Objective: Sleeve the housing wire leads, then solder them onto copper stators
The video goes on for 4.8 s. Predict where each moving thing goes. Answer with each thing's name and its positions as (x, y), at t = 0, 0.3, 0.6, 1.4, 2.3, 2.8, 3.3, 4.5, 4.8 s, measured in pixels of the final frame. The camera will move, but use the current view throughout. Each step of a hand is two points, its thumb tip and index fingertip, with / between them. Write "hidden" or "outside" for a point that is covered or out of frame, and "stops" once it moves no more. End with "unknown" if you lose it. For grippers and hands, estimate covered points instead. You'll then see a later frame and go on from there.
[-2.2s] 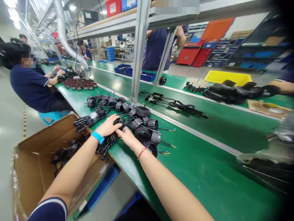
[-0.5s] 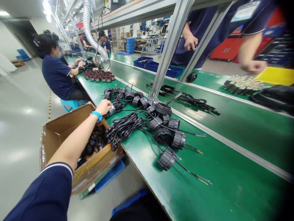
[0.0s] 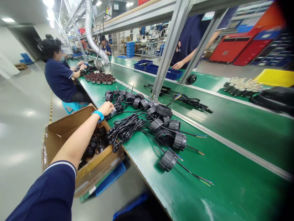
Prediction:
clear plastic wrap: hidden hidden (153, 133) (129, 118) (129, 119) (131, 123) (134, 126) (127, 106) (126, 102)
left hand: (112, 108)/(112, 109) (110, 114)/(106, 112) (113, 120)/(112, 117) (116, 119)/(111, 116) (116, 120)/(112, 114) (116, 119)/(110, 115) (116, 119)/(109, 115) (115, 117)/(106, 111) (114, 117)/(108, 114)

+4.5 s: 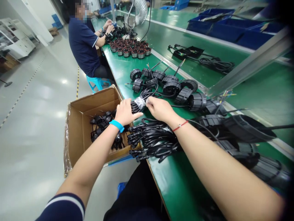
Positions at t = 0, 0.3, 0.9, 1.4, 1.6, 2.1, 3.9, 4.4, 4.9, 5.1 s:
bundle of black cables with housings: (140, 102) (143, 101) (146, 107) (139, 95) (142, 95) (146, 94) (145, 100) (148, 84) (152, 102) (149, 98)
clear plastic wrap: (164, 100) (164, 92) (158, 97) (154, 98) (154, 110) (156, 101) (180, 94) (186, 94) (192, 94) (195, 94)
clear plastic wrap: (140, 103) (141, 103) (146, 108) (136, 95) (141, 96) (147, 94) (163, 83) (156, 91) (150, 98) (147, 100)
left hand: (140, 111)/(130, 100) (139, 111)/(132, 103) (138, 123)/(144, 114) (133, 108)/(128, 99) (138, 102)/(131, 99) (142, 102)/(132, 98) (143, 113)/(132, 102) (156, 79)/(145, 86) (140, 83)/(133, 84) (158, 114)/(143, 106)
right hand: (148, 104)/(148, 106) (161, 95)/(158, 91) (158, 101)/(154, 99) (150, 101)/(150, 102) (147, 102)/(148, 106) (149, 103)/(150, 106) (172, 87)/(172, 85) unknown

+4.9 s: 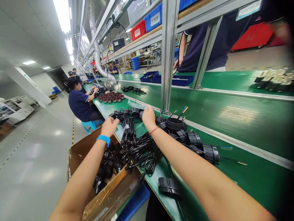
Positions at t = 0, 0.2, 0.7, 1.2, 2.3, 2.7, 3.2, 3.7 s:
clear plastic wrap: (148, 118) (149, 118) (120, 146) (138, 137) outside hidden hidden hidden
clear plastic wrap: (128, 126) (128, 127) (121, 136) (137, 155) hidden hidden hidden hidden
left hand: (118, 119)/(115, 120) (136, 134)/(128, 132) (124, 123)/(122, 126) (138, 136)/(140, 134) unknown

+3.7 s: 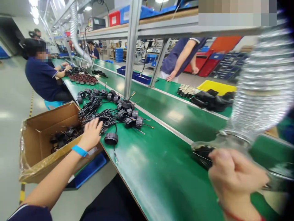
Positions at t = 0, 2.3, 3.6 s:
black round housing with cable: (111, 139) (111, 139) (146, 140)
right hand: (214, 145)/(211, 152) (169, 174)/(162, 170) (212, 213)/(200, 206)

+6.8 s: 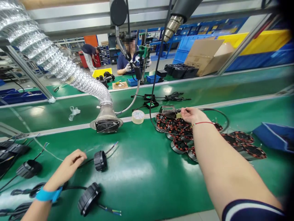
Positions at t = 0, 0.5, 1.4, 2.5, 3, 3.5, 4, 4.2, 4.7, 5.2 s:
black round housing with cable: (101, 161) (101, 161) (102, 184) (102, 184) (102, 184) (95, 197) (97, 190) (95, 188) (98, 192) hidden
soldering iron: hidden hidden (124, 158) (120, 157) (122, 155) (134, 161) (119, 168) (120, 166) (118, 163) (118, 163)
copper-wound stator: hidden hidden (111, 157) (112, 157) (113, 156) (116, 153) stops
left hand: (86, 156)/(85, 162) (102, 149)/(104, 152) (104, 153)/(104, 157) (111, 154)/(112, 162) (115, 159)/(112, 168) (101, 185)/(114, 188) (99, 179)/(106, 181) (104, 171)/(109, 169) (111, 164)/(116, 163) (114, 171)/(117, 172)

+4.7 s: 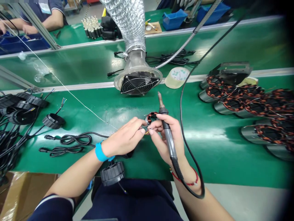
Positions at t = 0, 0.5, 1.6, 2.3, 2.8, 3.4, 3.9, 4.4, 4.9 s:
black round housing with cable: (127, 153) hidden (126, 139) stops
soldering iron: (168, 132) (167, 132) (180, 138) (182, 142) (182, 142) (180, 143) (180, 143) (180, 143) (175, 125)
left hand: (145, 130)/(149, 130) (149, 138)/(149, 138) (141, 119)/(141, 122) (137, 119)/(138, 121) (137, 119)/(138, 120) (138, 118)/(139, 120) stops
right hand: (150, 131)/(156, 117) (149, 132)/(156, 118) (164, 130)/(169, 116) (166, 136)/(170, 130) (165, 136)/(169, 129) (164, 138)/(167, 132) (164, 138)/(166, 132) (165, 138)/(168, 132) (160, 119)/(161, 106)

